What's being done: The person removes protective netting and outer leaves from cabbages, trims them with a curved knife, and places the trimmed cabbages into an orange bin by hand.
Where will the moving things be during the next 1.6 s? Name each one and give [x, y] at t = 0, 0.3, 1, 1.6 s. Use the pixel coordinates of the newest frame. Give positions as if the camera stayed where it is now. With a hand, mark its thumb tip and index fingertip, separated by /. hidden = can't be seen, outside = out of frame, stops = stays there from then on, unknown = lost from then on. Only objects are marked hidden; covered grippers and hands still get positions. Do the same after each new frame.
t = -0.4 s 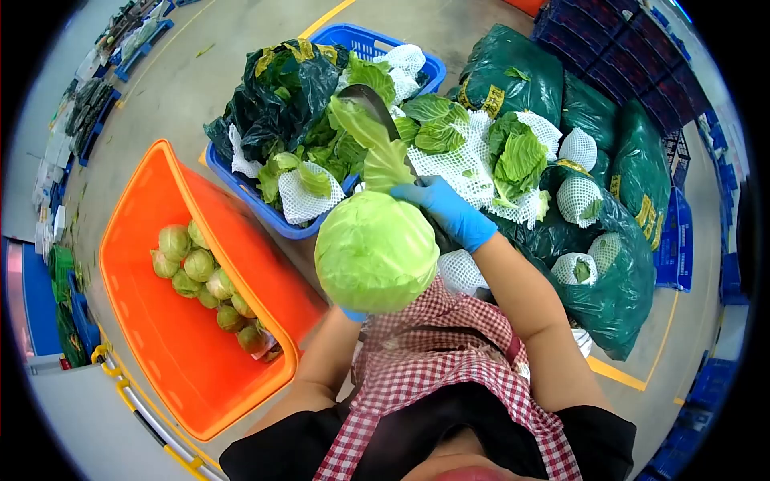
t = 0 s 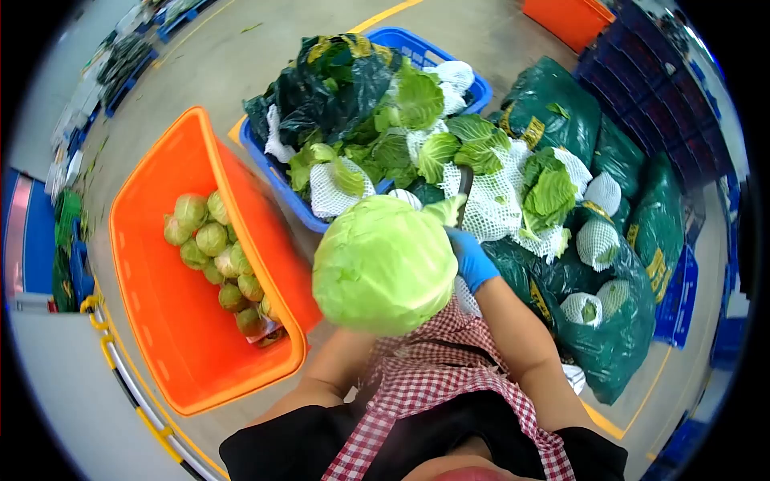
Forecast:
pale green cabbage: [384, 265] [278, 264] hidden hidden
curved knife: [463, 196] [408, 120] [532, 247] [607, 333]
green outer cabbage leaf: [443, 212] [399, 103] [422, 95] [422, 95]
left hand: [379, 243]/[391, 219] [315, 278]/[292, 249] [321, 191]/[339, 177] [593, 265]/[602, 262]
right hand: [434, 228]/[428, 228] [395, 128]/[396, 147] [525, 285]/[525, 289] [591, 343]/[589, 341]

